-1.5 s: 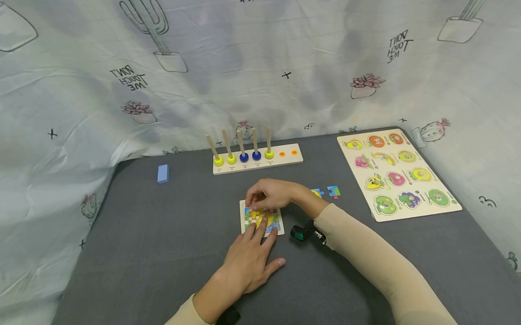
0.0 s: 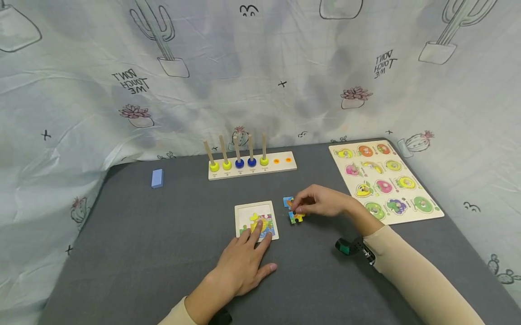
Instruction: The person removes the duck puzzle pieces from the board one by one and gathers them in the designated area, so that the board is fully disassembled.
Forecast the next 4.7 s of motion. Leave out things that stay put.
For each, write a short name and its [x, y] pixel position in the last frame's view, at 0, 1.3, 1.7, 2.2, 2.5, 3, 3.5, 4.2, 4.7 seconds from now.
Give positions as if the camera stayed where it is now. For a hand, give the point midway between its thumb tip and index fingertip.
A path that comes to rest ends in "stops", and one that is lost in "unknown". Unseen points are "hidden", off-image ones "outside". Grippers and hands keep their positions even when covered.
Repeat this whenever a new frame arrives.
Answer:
right hand: [293, 213] [277, 210] [260, 205] [251, 209] [250, 212] [250, 216] [247, 218] [246, 215] [245, 211]

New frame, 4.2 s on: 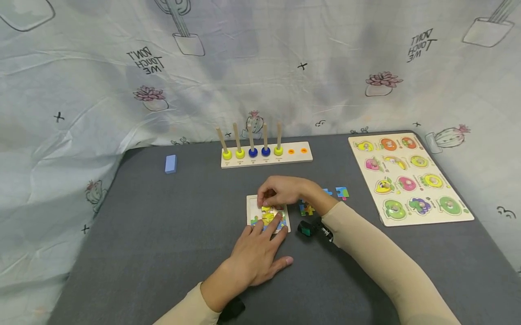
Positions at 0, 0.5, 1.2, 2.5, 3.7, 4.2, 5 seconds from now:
yellow cross-shaped jigsaw piece: [268, 212] [268, 210] [294, 202] [326, 214] stops
right hand: [258, 207] [257, 202] [287, 191] [316, 199] [273, 206] stops

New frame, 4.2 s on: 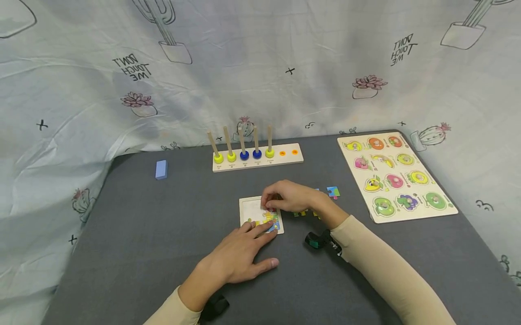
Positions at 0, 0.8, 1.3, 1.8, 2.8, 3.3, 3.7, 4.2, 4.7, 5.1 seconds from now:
pink, green and yellow jigsaw edge piece: [271, 215] [271, 214] [289, 205] [325, 204] [341, 211] stops
left hand: [276, 248] [275, 247] [275, 248] [274, 250] [272, 254] [276, 255] [282, 253] [284, 256] stops
right hand: [262, 208] [264, 211] [284, 202] [321, 202] [335, 208] [317, 201] [289, 199] [254, 206] [242, 213] [241, 215]

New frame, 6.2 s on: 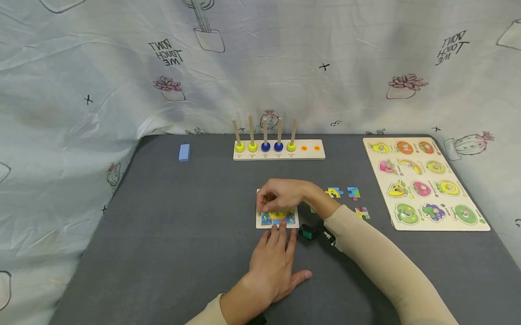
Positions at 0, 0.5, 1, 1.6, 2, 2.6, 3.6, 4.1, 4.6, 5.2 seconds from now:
blue and green jigsaw corner piece: [266, 218] [267, 218] [262, 214] [290, 199] [310, 200] [323, 222] [322, 227] stops
left hand: [302, 253] [303, 253] [304, 256] [301, 257] [296, 256] [289, 254] [288, 253] [294, 254] [302, 253] [300, 254]
right hand: [259, 213] [259, 214] [256, 211] [283, 197] [301, 196] [315, 217] [315, 223] [303, 216] [280, 207] [270, 210]

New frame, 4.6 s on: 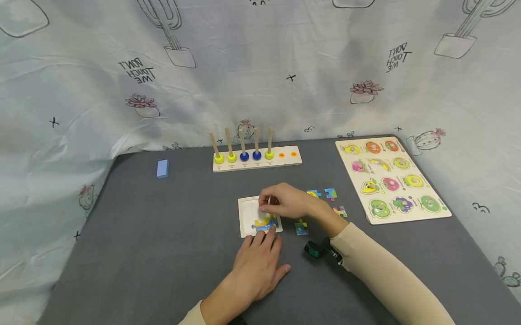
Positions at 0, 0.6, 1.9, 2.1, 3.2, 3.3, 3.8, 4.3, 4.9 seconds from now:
yellow and blue jigsaw edge piece: [261, 225] [261, 224] [262, 220] [262, 219] [321, 225] [322, 226] [323, 230] stops
left hand: [283, 255] [282, 257] [284, 256] [284, 255] [282, 257] [282, 257] [282, 257] [278, 256] [258, 247]
right hand: [259, 212] [250, 217] [251, 213] [252, 211] [314, 218] [315, 220] [316, 223] [308, 218] [281, 220]

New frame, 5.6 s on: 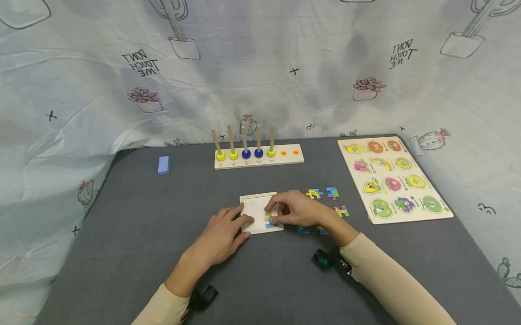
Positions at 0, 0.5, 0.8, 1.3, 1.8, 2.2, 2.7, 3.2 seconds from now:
blue jigsaw corner piece with yellow tab: [271, 220] [273, 219] [273, 219] [273, 220] [290, 218] [324, 223] [347, 232] [347, 232]
right hand: [267, 219] [267, 221] [267, 224] [266, 220] [285, 216] [317, 220] [339, 229] [338, 227]

